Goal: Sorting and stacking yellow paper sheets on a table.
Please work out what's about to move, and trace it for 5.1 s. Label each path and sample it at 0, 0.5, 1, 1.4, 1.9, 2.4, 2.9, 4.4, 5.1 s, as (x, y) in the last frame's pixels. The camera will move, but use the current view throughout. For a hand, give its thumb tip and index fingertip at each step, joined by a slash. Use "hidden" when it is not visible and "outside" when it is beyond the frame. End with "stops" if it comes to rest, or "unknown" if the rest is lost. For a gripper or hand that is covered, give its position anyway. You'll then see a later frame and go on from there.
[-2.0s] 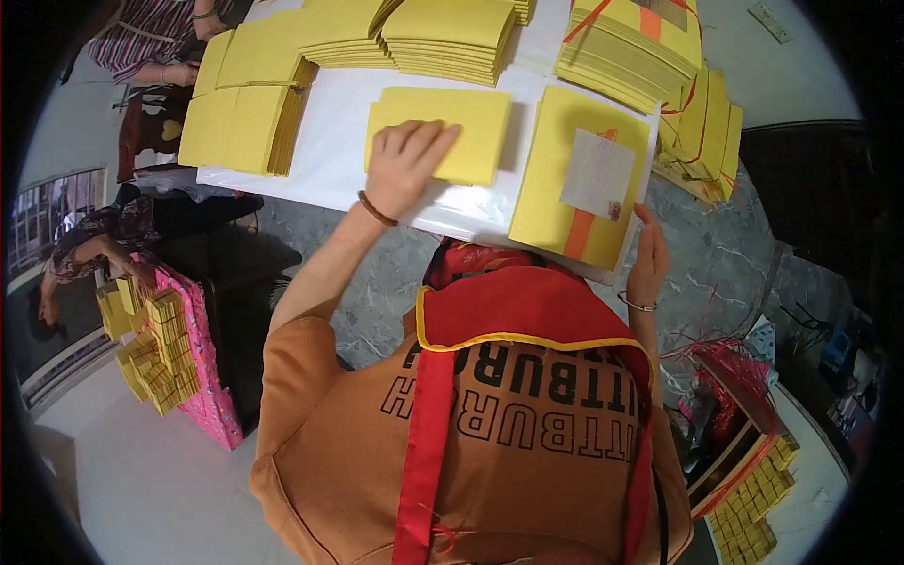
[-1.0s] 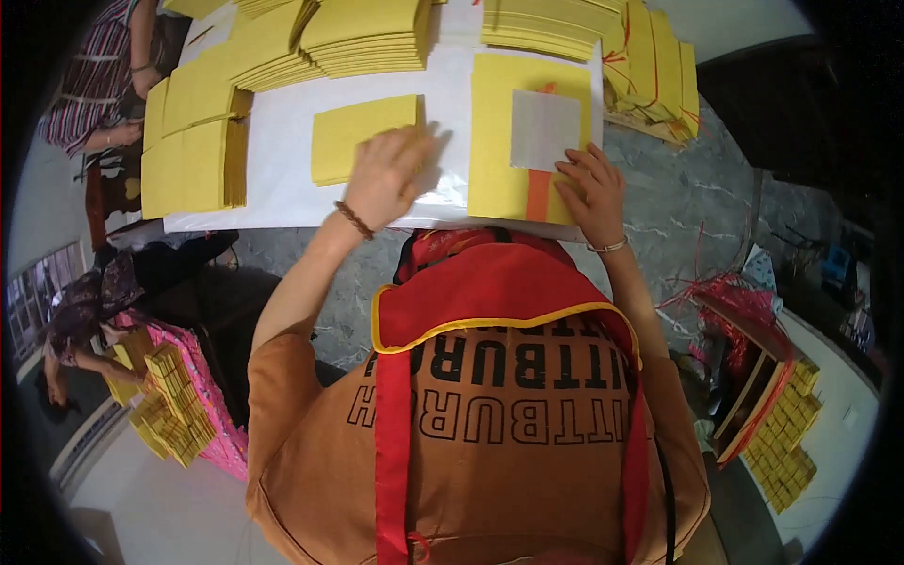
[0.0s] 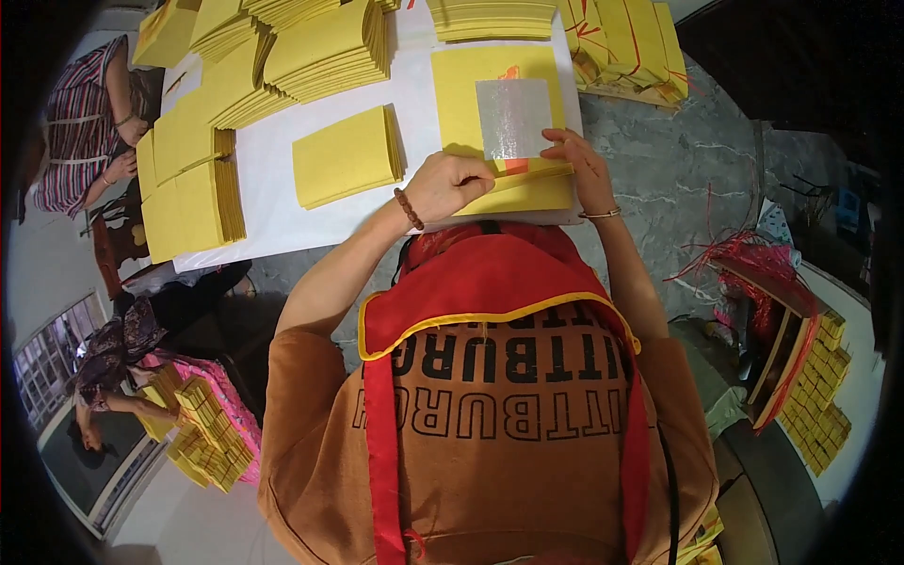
yellow paper sheets with silver foil: (500, 121) (501, 122) (504, 122) (507, 150) (509, 141) (505, 140) (505, 136) (342, 152) (351, 156)
left hand: (487, 184)/(486, 183) (482, 177)/(484, 179) (444, 169)/(478, 147) (467, 191)/(462, 180) (466, 148)/(457, 154) (464, 143)/(440, 148) (526, 169)/(533, 127) (339, 173)/(347, 142) (357, 200)/(357, 153)
right hand: (567, 144)/(545, 154) (558, 164)/(544, 157) (558, 167)/(553, 155) (559, 188)/(552, 181) (554, 150)/(565, 133) (551, 144)/(560, 117) (548, 143)/(558, 119) (589, 153)/(575, 141) (559, 159)/(554, 148)

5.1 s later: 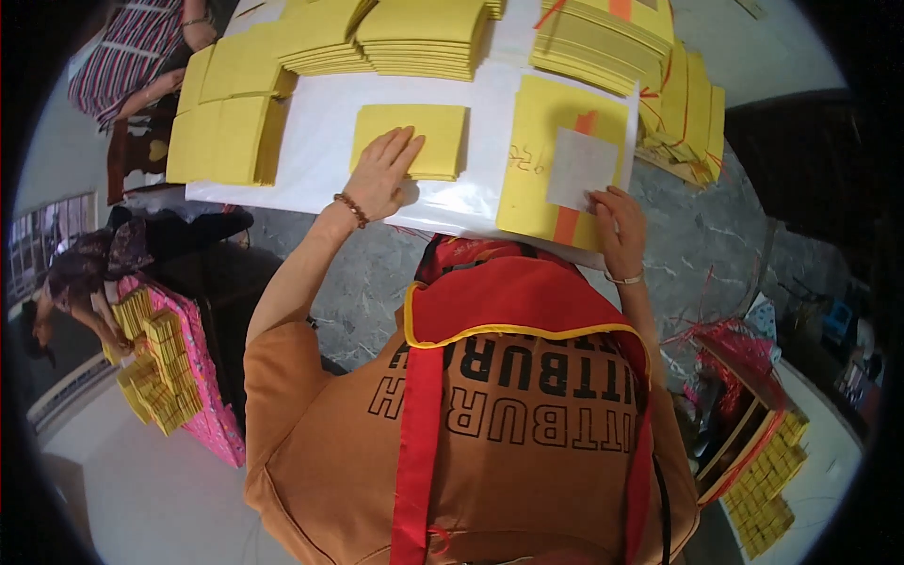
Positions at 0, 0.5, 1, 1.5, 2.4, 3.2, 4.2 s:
yellow paper sheets with foil and handwriting: (565, 162) (560, 163) (563, 156) (562, 158) (565, 183) (563, 173) (563, 169)
left hand: (401, 184)/(419, 139) (532, 236)/(556, 213) (541, 207)/(537, 204) (537, 204)/(536, 205) (506, 200)/(543, 183) (524, 169)/(521, 161) (543, 184)/(554, 147)
right hand: (603, 206)/(601, 195) (591, 210)/(589, 200) (615, 203)/(591, 204) (622, 205)/(593, 201) (596, 219)/(603, 201) (590, 196)/(605, 171) (588, 188)/(604, 168)

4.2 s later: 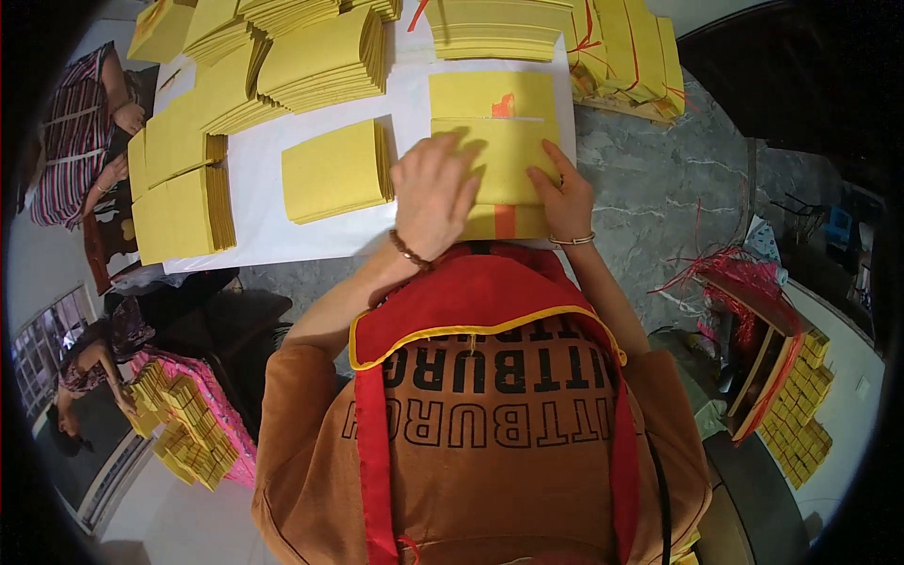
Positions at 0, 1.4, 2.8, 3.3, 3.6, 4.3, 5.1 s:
yellow paper sheets with foil and handwriting: (496, 161) (494, 157) (338, 176) (326, 172) stops
yellow paper sheets with silver foil: (492, 95) (492, 95) (492, 95) (492, 95) (496, 151) (494, 145) (496, 141)
left hand: (475, 184)/(475, 145) (503, 209)/(516, 163) (348, 210)/(354, 168) (435, 223)/(447, 183) (478, 236)/(492, 211) (481, 211)/(480, 207) (449, 196)/(471, 164)
right hand: (532, 171)/(545, 143) (517, 229)/(519, 189) (558, 188)/(554, 176) (541, 193)/(539, 179) (534, 196)/(534, 188) (553, 180)/(537, 187) (540, 193)/(539, 176)

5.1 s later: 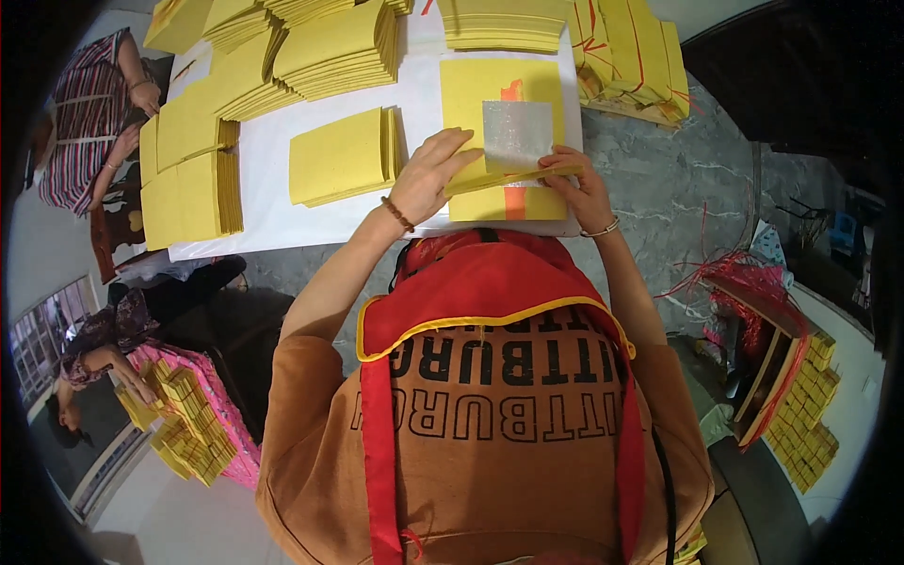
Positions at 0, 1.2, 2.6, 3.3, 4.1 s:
yellow paper sheets with silver foil: (504, 130) (509, 153) (503, 150) (373, 132) (348, 160)
left hand: (458, 181)/(480, 149) (469, 162)/(465, 154) (516, 193)/(521, 143) (371, 159)/(383, 117) (355, 200)/(368, 157)
right hand: (547, 181)/(546, 163) (539, 171)/(558, 134) (516, 224)/(524, 180) (586, 172)/(571, 153) (565, 164)/(552, 155)

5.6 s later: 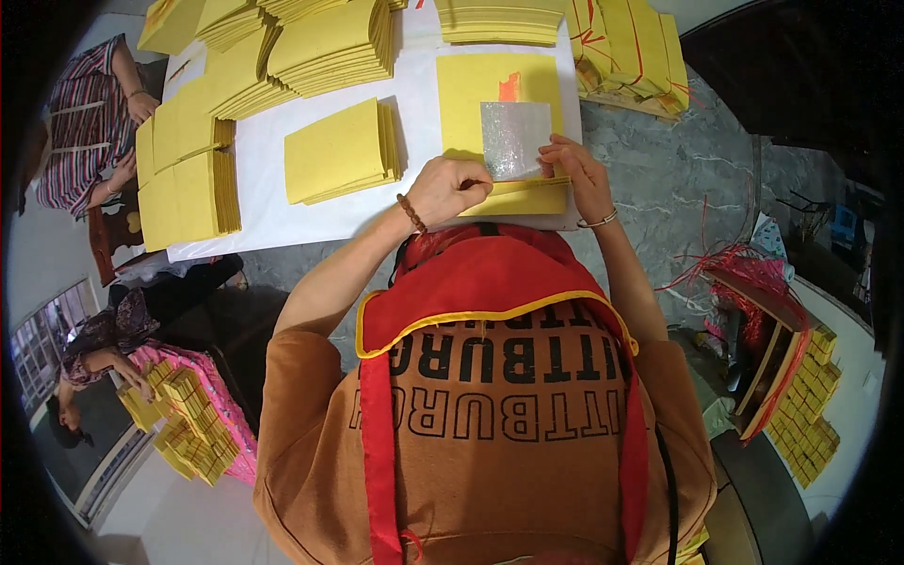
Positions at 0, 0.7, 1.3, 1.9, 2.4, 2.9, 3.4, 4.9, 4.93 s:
yellow paper sheets with silver foil: (503, 129) (503, 127) (509, 162) (510, 140) (506, 141) (501, 138) (502, 138) (340, 156) (340, 154)
left hand: (484, 188)/(484, 185) (481, 192)/(481, 181) (462, 211)/(479, 192) (466, 143)/(464, 138) (464, 141)/(461, 132) (466, 152)/(447, 116) (524, 177)/(526, 130) (338, 183)/(356, 147) (341, 184)/(358, 148)
right hand: (565, 153)/(546, 158) (547, 176)/(544, 158) (546, 211)/(541, 194) (540, 154)/(554, 124) (536, 149)/(550, 122) (534, 146)/(549, 119) (533, 155)/(551, 124) (612, 147)/(580, 143) (610, 147)/(579, 143)

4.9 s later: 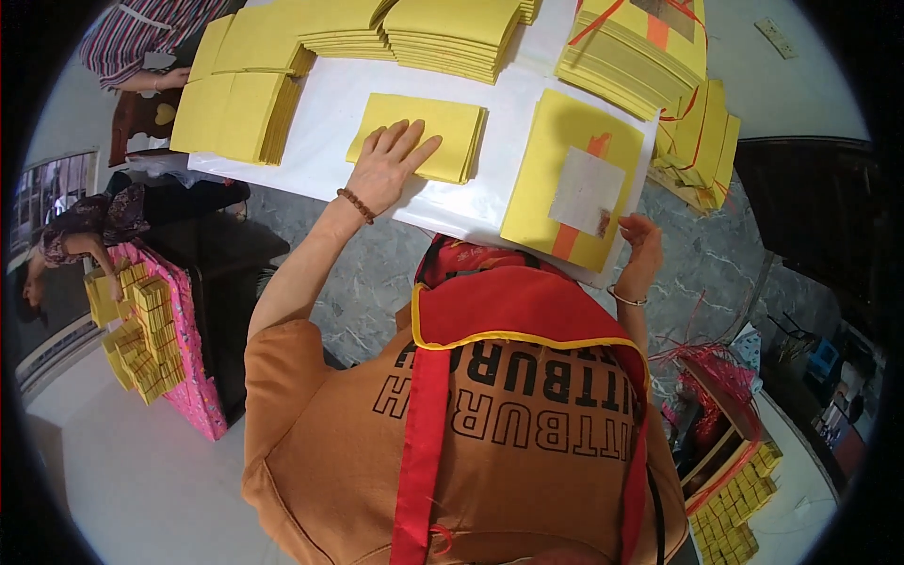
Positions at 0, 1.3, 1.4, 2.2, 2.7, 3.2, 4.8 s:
yellow paper sheets with silver foil: (575, 179) (570, 180) (570, 178) (570, 173) (569, 174) (569, 202) (564, 192)
left hand: (403, 164)/(435, 137) (535, 247)/(546, 232) (539, 241)/(541, 230) (540, 217)/(537, 218) (537, 226)/(536, 215) (512, 208)/(545, 201) (578, 232)/(598, 194)
right hand: (658, 231)/(631, 215) (595, 230)/(593, 221) (604, 230)/(594, 226) (622, 226)/(597, 219) (594, 232)/(594, 222) (600, 241)/(609, 224) (589, 217)/(613, 191)

